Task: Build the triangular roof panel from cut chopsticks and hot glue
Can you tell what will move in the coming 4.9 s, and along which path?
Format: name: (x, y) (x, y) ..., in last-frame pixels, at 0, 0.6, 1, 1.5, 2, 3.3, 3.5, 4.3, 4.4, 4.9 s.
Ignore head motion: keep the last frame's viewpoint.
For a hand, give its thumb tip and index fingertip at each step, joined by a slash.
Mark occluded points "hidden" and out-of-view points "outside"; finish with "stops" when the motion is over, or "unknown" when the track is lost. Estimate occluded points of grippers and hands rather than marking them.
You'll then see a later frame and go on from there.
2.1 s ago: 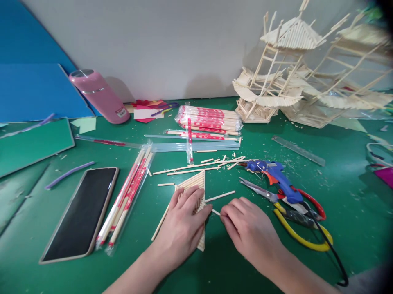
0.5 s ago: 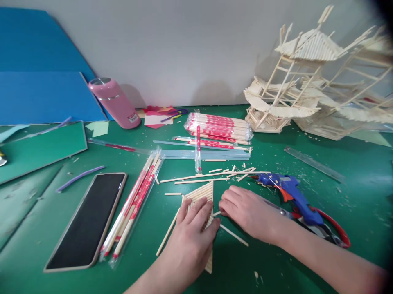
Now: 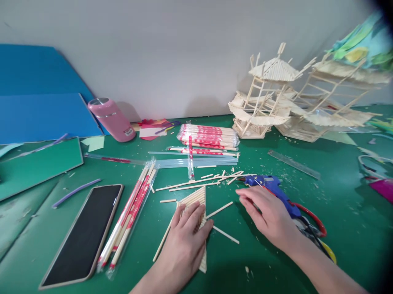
chopstick roof panel with two protruding ribs: (197, 208) (198, 219) (198, 221) (199, 220) (199, 219) (199, 214) (199, 215) (200, 224) stops
left hand: (201, 236)/(215, 224) (198, 230)/(213, 218) (201, 230)/(215, 222) (205, 229)/(215, 221) (205, 228)/(214, 221) (200, 230)/(213, 216) (201, 230)/(212, 216) (194, 230)/(208, 210) (192, 229)/(207, 215) (192, 228)/(206, 216)
right hand: (243, 203)/(235, 195) (242, 232)/(234, 229) (226, 233)/(224, 232) (223, 233)/(226, 239) (232, 221)/(227, 224) (221, 212)/(217, 213) (221, 212)/(217, 214) (225, 213)/(218, 208) (224, 214)/(217, 209) (224, 220)/(219, 221)

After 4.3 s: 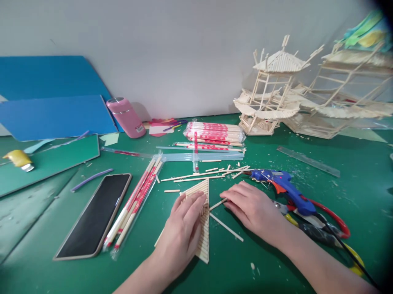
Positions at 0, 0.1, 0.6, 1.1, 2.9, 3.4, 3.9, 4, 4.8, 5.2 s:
chopstick roof panel with two protruding ribs: (201, 214) (201, 214) (201, 216) (201, 214) (194, 219) (194, 219) (194, 219) (194, 219) (196, 220) (201, 218)
red and yellow handled scissors: (305, 222) (305, 222) (305, 222) (305, 222) (305, 222) (298, 206) (291, 192) (295, 192) (302, 194) (302, 194)
left hand: (195, 218)/(209, 198) (193, 216)/(208, 202) (193, 215)/(207, 205) (202, 218)/(215, 208) (170, 195)/(182, 189) (163, 190)/(172, 182) (172, 194)/(178, 188) (173, 195)/(178, 190) (182, 198)/(189, 191) (199, 207)/(201, 191)
right hand: (228, 202)/(221, 199) (226, 204)/(220, 200) (226, 209)/(222, 211) (227, 220)/(229, 223) (307, 174)/(307, 166) unknown

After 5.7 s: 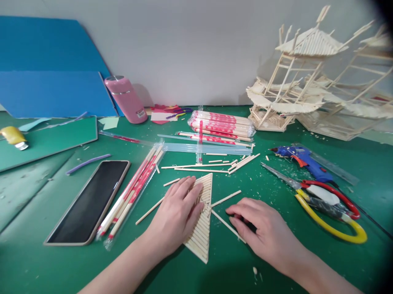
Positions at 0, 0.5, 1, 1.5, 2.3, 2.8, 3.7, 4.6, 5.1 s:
right hand: (235, 218)/(227, 218) (228, 236)/(215, 227) (229, 243)/(221, 237) (228, 248)/(217, 231) (223, 258)/(215, 228) (226, 261)/(220, 231) (233, 253)/(225, 238) (265, 235)/(260, 246) (247, 222)/(243, 215)

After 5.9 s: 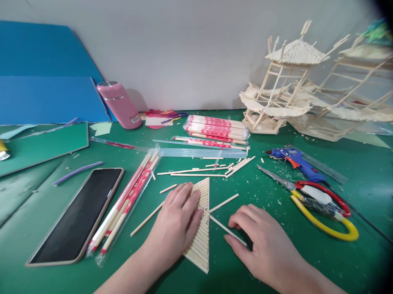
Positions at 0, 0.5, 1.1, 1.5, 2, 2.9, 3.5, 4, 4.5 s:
chopstick roof panel with two protruding ribs: (201, 222) (201, 223) (203, 227) (204, 229) (208, 235) (202, 259) (196, 258) (217, 228) (193, 228)
left hand: (199, 210)/(202, 194) (199, 211)/(202, 194) (201, 214)/(204, 198) (203, 216)/(206, 200) (206, 222)/(209, 204) (196, 220)/(197, 204) (195, 227)/(194, 212) (189, 209)/(188, 201) (200, 221)/(212, 213)
right hand: (231, 234)/(232, 233) (233, 222)/(228, 217) (223, 208)/(224, 211) (226, 211)/(227, 217) (230, 218)/(232, 223) unknown

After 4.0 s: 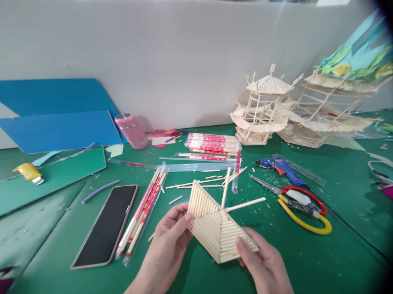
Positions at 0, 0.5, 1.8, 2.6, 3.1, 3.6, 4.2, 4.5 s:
chopstick roof panel with two protruding ribs: (215, 227) (198, 228) (206, 238) (203, 234) (201, 233) (203, 237) stops
left hand: (194, 214)/(193, 208) (202, 222)/(211, 217) (213, 235)/(216, 224) (208, 233)/(213, 223) (206, 231)/(211, 220) (210, 236)/(214, 224) stops

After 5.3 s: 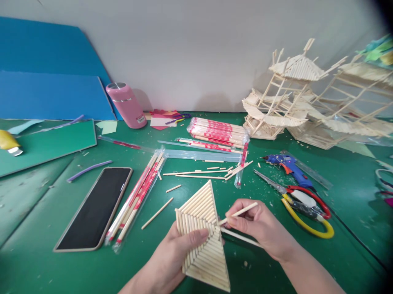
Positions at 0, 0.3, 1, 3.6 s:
chopstick roof panel with two protruding ribs: (202, 234) (202, 234) (200, 228) (197, 220)
right hand: (228, 221)/(229, 222) (228, 221)/(229, 222) (231, 229)/(231, 235) (231, 205)/(228, 213)

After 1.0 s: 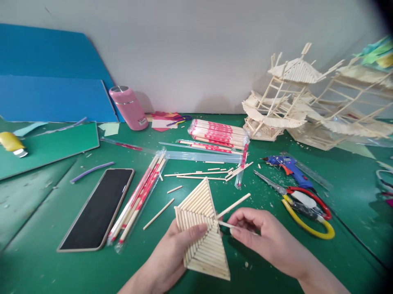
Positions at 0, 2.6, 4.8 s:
chopstick roof panel with two protruding ribs: (201, 228) (198, 221) (211, 209)
right hand: (231, 229)/(232, 235) (232, 206)/(229, 213) outside/(356, 230)

